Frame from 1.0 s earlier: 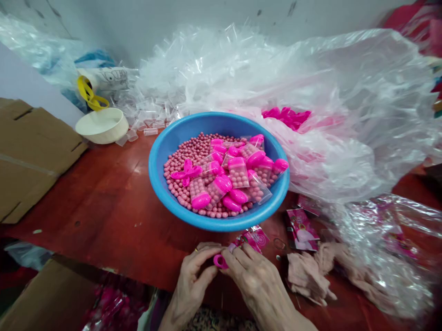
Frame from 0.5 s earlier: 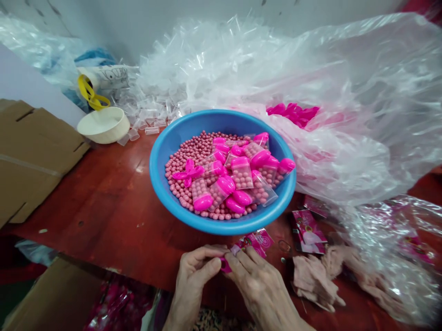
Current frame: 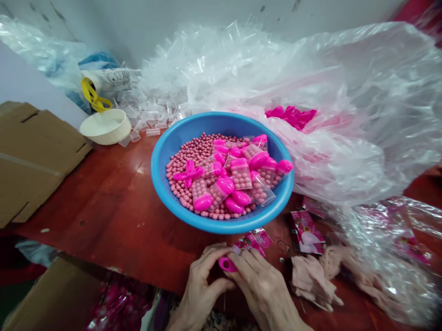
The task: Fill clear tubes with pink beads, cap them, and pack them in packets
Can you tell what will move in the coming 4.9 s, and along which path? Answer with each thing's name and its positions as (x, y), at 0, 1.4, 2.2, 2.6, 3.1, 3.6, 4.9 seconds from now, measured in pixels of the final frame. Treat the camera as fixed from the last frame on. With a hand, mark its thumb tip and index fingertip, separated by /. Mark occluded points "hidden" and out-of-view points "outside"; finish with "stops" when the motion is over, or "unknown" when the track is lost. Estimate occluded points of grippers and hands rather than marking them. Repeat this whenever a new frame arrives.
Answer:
clear tube of pink beads: hidden (263, 296) (269, 314) (267, 309) (265, 304) (268, 319) (247, 285)
pink flip-top cap: (227, 265) (287, 297) (288, 318) (289, 313) (291, 308) (288, 323) (258, 268)
left hand: (234, 282)/(231, 252) (295, 312)/(285, 305) outside/(285, 310) outside (299, 326)/(283, 313) outside (267, 286)/(256, 253)
right hand: (232, 263)/(224, 259) (287, 241)/(251, 253) (278, 248)/(244, 262) (280, 285)/(241, 291) (272, 238)/(246, 265) (268, 249)/(239, 276) (258, 298)/(273, 254)

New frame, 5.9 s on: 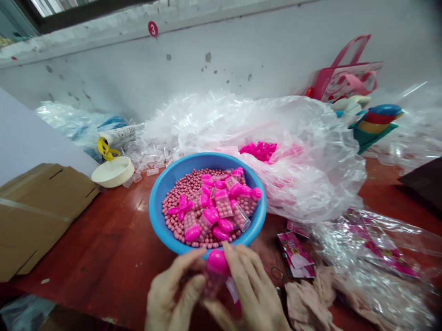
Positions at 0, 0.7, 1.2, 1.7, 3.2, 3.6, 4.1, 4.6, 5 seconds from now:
clear tube of pink beads: (213, 282) (214, 232) stops
pink flip-top cap: (218, 261) (216, 220) stops
left hand: (192, 261)/(196, 246) (231, 169)/(230, 166) (226, 169)/(225, 167) (190, 181)/(191, 182) (187, 201)/(190, 198) (186, 202)/(190, 198) (186, 202)/(189, 198) (186, 202)/(190, 194) (184, 201)/(188, 193)
right hand: (213, 282)/(229, 242) (225, 235)/(224, 215) (223, 237)/(223, 216) (235, 178)/(232, 174) (199, 167)/(200, 163) (200, 171)/(202, 168) (203, 170)/(204, 168) (205, 165)/(205, 163) (203, 175)/(202, 172)

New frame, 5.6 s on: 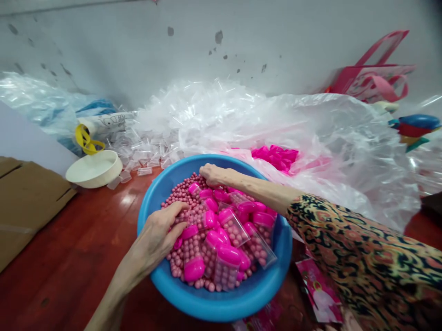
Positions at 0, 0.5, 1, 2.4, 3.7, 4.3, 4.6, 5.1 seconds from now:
bead-filled tube with pink cap: hidden hidden hidden hidden (252, 205) (245, 197) (242, 187) (244, 189)
left hand: (184, 219)/(189, 209) (183, 216)/(185, 204) (184, 217)/(186, 206) (202, 200)/(197, 186) (200, 203)/(195, 202) stops
right hand: (197, 181)/(196, 179) (204, 175)/(204, 169) (204, 177)/(204, 177) (199, 191)/(200, 183) (240, 192)/(236, 186) (227, 186)/(228, 179) (237, 186)/(238, 179) (249, 190)/(256, 196)

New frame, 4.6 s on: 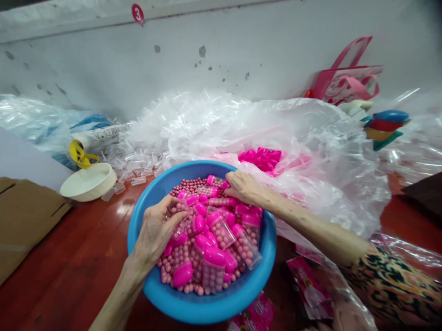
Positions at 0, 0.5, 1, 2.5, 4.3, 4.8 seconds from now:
clear tube of pink beads: hidden hidden hidden hidden (168, 194) (164, 204)
left hand: (187, 210)/(184, 210) (187, 210)/(184, 209) (169, 238)/(170, 230) (168, 268)/(172, 252) (148, 232)/(145, 221) (137, 228)/(144, 226)
right hand: (226, 190)/(227, 183) (234, 193)/(242, 199) (234, 223)/(240, 236) (198, 245)/(192, 242) (166, 200)/(166, 196) (153, 226)/(149, 220)

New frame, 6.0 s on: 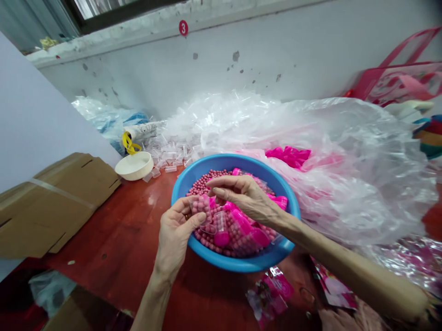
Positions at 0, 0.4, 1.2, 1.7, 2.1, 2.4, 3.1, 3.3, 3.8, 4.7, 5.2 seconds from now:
clear tube of pink beads: (200, 206) (206, 221) (185, 224) (224, 304) (231, 293) (231, 292) (241, 298) (242, 301) (243, 308) (245, 309) (239, 303)
pink flip-top cap: hidden hidden hidden (211, 204) (211, 204) (205, 201) (259, 270) (285, 304) (263, 306) (258, 298) (259, 297)
left hand: (207, 212)/(201, 200) (214, 228)/(210, 211) (188, 224)/(184, 217) (227, 307)/(224, 300) (231, 295)/(234, 291) (231, 295)/(232, 289) (240, 302)/(244, 296) (244, 309)/(246, 303) (249, 318)/(249, 310) (246, 316)/(257, 309) (242, 309)/(247, 301)
right hand: (213, 192)/(206, 190) (212, 213)/(210, 228) (244, 195)/(240, 198) (333, 306)/(314, 318) (232, 212)/(222, 219) (208, 199)/(208, 204) unknown

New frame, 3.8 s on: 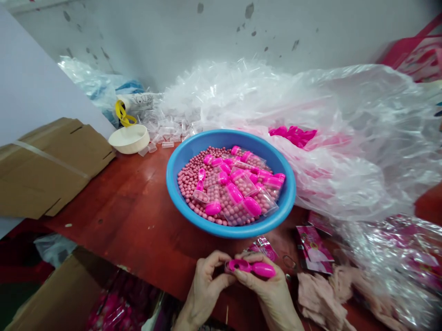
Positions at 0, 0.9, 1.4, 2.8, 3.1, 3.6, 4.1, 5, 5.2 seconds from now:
clear tube of pink beads: (230, 268) (232, 269) (227, 264) hidden hidden (232, 272) (237, 277) (245, 285) (248, 289)
pink flip-top cap: (249, 267) (245, 260) (246, 259) (236, 270) (232, 264) (250, 276) (256, 268) (251, 269) (249, 265)
left hand: (235, 276)/(236, 270) (232, 274)/(243, 269) (229, 269)/(234, 263) (220, 270)/(228, 262) (221, 273)/(225, 269) (231, 283)/(241, 268) (241, 284)/(244, 281) (256, 290)/(254, 280) (249, 281)/(248, 270)
right hand: (238, 269)/(245, 265) (237, 253)/(241, 256) (235, 248)/(240, 258) (224, 257)/(220, 253) (225, 262)/(228, 263) (248, 275)/(243, 281) (256, 284)/(243, 264) (264, 292)/(251, 261) (250, 299)/(255, 256)

